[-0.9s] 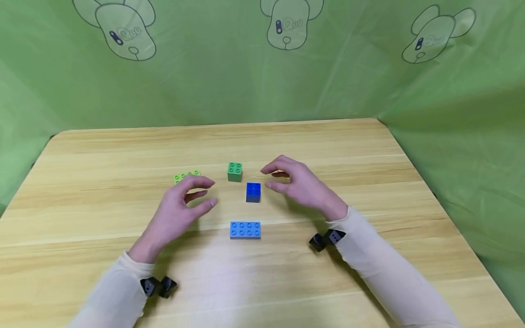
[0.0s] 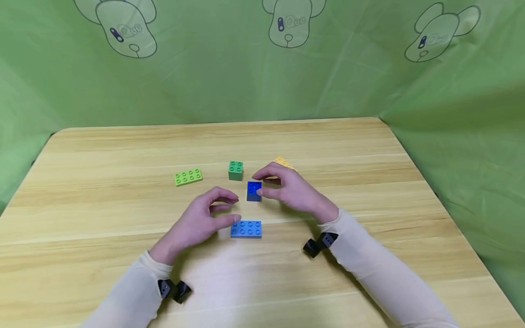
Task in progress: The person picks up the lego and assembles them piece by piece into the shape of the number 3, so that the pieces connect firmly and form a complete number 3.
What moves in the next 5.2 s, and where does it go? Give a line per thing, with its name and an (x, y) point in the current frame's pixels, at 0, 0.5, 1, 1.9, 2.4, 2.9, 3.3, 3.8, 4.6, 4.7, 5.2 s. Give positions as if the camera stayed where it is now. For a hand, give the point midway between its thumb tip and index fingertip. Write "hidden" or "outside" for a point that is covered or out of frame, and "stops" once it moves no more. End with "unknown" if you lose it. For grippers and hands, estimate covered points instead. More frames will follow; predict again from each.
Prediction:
dark blue square brick: (254, 191) (254, 191) (253, 190) (257, 190) (256, 196) (255, 202) (255, 210) (254, 217) stops
left hand: (252, 207) (256, 219) (256, 227) stops
right hand: (269, 184) (266, 186) (265, 187) (268, 188) (267, 193) (266, 200) (266, 208) (265, 216) (265, 219) stops

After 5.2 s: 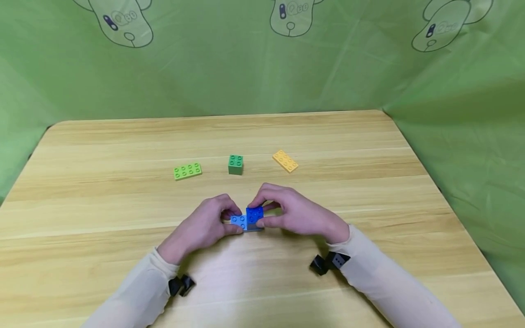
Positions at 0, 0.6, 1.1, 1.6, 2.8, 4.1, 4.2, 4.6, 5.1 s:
left hand: (256, 223) (255, 223) (256, 223) (255, 224) (230, 182) (201, 165) (200, 164) (198, 168) (198, 173)

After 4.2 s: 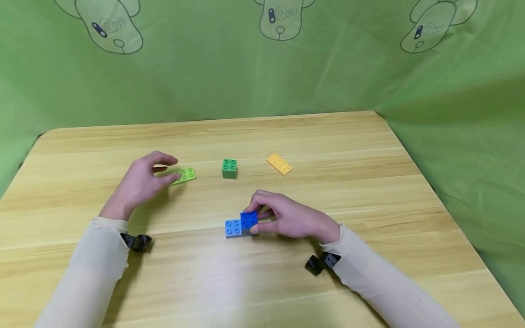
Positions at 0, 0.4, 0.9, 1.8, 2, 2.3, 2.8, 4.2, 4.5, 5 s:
lime green flat brick: (183, 176) (181, 176) (181, 175) (182, 174) (182, 175) (184, 176) (189, 179) (214, 195) (221, 203) (228, 209)
left hand: (193, 169) (191, 173) (192, 177) (191, 177) (192, 177) (194, 178) (198, 181) (222, 201) (229, 209) (238, 212)

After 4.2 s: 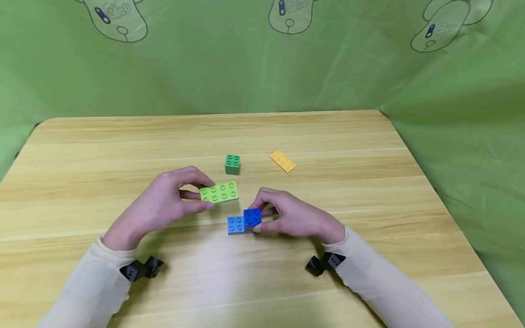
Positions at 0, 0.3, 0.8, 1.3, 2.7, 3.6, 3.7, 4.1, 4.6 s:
lime green flat brick: (219, 192) (226, 201) (234, 206) (240, 210) (244, 216) stops
left hand: (226, 198) (234, 206) (243, 210) (248, 214) (253, 219) stops

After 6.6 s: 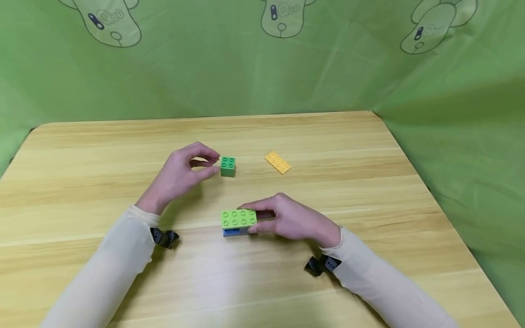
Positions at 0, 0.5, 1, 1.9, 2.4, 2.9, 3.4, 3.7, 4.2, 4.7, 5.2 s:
green square brick: (228, 166) (228, 166) (228, 166) (228, 166) (228, 165) (226, 168) (228, 173) (228, 176) (227, 179) (229, 182) (233, 184)
left hand: (233, 165) (235, 160) (237, 161) (240, 166) (240, 165) (237, 169) (239, 174) (238, 177) (238, 182) (241, 185) (244, 187)

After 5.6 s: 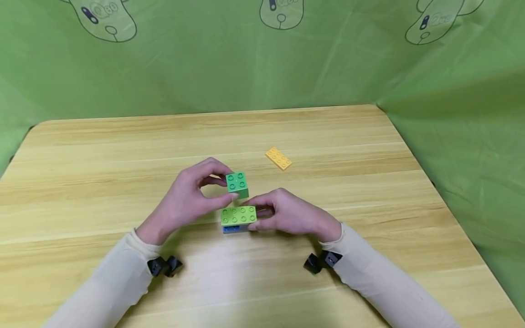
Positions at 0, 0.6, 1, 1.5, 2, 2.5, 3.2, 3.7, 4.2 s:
green square brick: (237, 185) (244, 196) (247, 201) (248, 206) stops
left hand: (249, 188) (256, 199) (259, 203) (260, 209) (260, 212) stops

